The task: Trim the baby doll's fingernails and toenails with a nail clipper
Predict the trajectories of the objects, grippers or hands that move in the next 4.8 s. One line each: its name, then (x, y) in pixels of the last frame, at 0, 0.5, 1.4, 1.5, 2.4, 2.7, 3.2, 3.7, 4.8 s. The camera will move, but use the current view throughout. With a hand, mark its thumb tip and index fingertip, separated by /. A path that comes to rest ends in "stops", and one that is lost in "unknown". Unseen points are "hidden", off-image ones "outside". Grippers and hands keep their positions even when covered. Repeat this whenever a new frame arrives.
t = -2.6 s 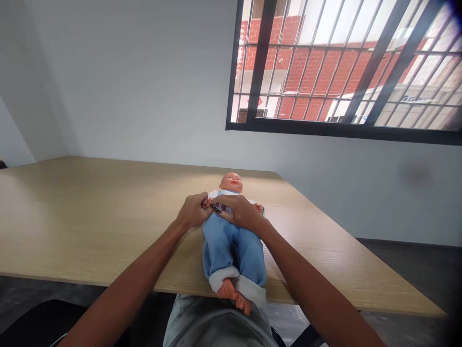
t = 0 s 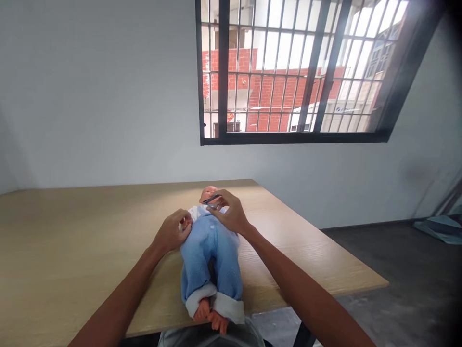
metal nail clipper: (211, 202) (248, 205) (245, 212) (242, 213) (244, 214) (244, 214) (235, 217) (236, 217) (243, 207)
left hand: (189, 222)/(189, 222) (232, 222)/(235, 216) (239, 217)/(241, 216) (239, 217)/(241, 215) (239, 218)/(240, 214) (239, 217)/(240, 215) (237, 216)/(239, 219) (237, 217)/(241, 217) (238, 215)/(235, 220)
right hand: (208, 208)/(210, 198) (245, 203)/(246, 200) (237, 216)/(249, 209) (236, 219)/(247, 210) (237, 216)/(245, 212) (237, 216)/(244, 212) (230, 220)/(230, 213) (231, 219)/(232, 210) (238, 211)/(243, 200)

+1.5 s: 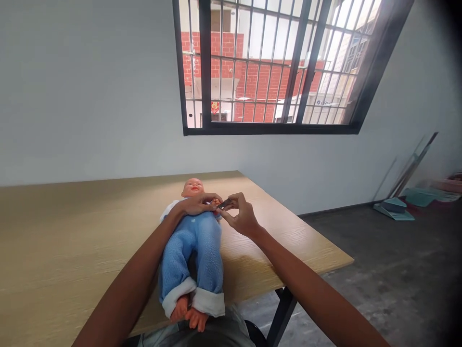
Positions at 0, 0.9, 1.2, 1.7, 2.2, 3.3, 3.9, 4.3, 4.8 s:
right hand: (218, 210)/(229, 201) (218, 208)/(226, 203) (218, 207)/(225, 203) (212, 212)/(212, 205) (213, 211)/(214, 202) (220, 202)/(224, 190) (215, 206)/(214, 199) (215, 207)/(216, 199) (214, 208)/(212, 196)

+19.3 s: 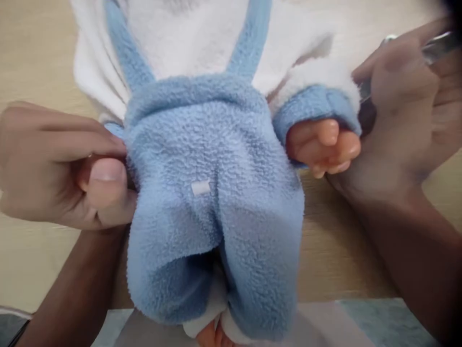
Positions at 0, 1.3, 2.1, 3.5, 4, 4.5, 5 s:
metal nail clipper: (433, 50) hidden hidden hidden hidden hidden outside
baby doll in blue overalls: hidden (201, 219) (204, 259) hidden hidden hidden hidden

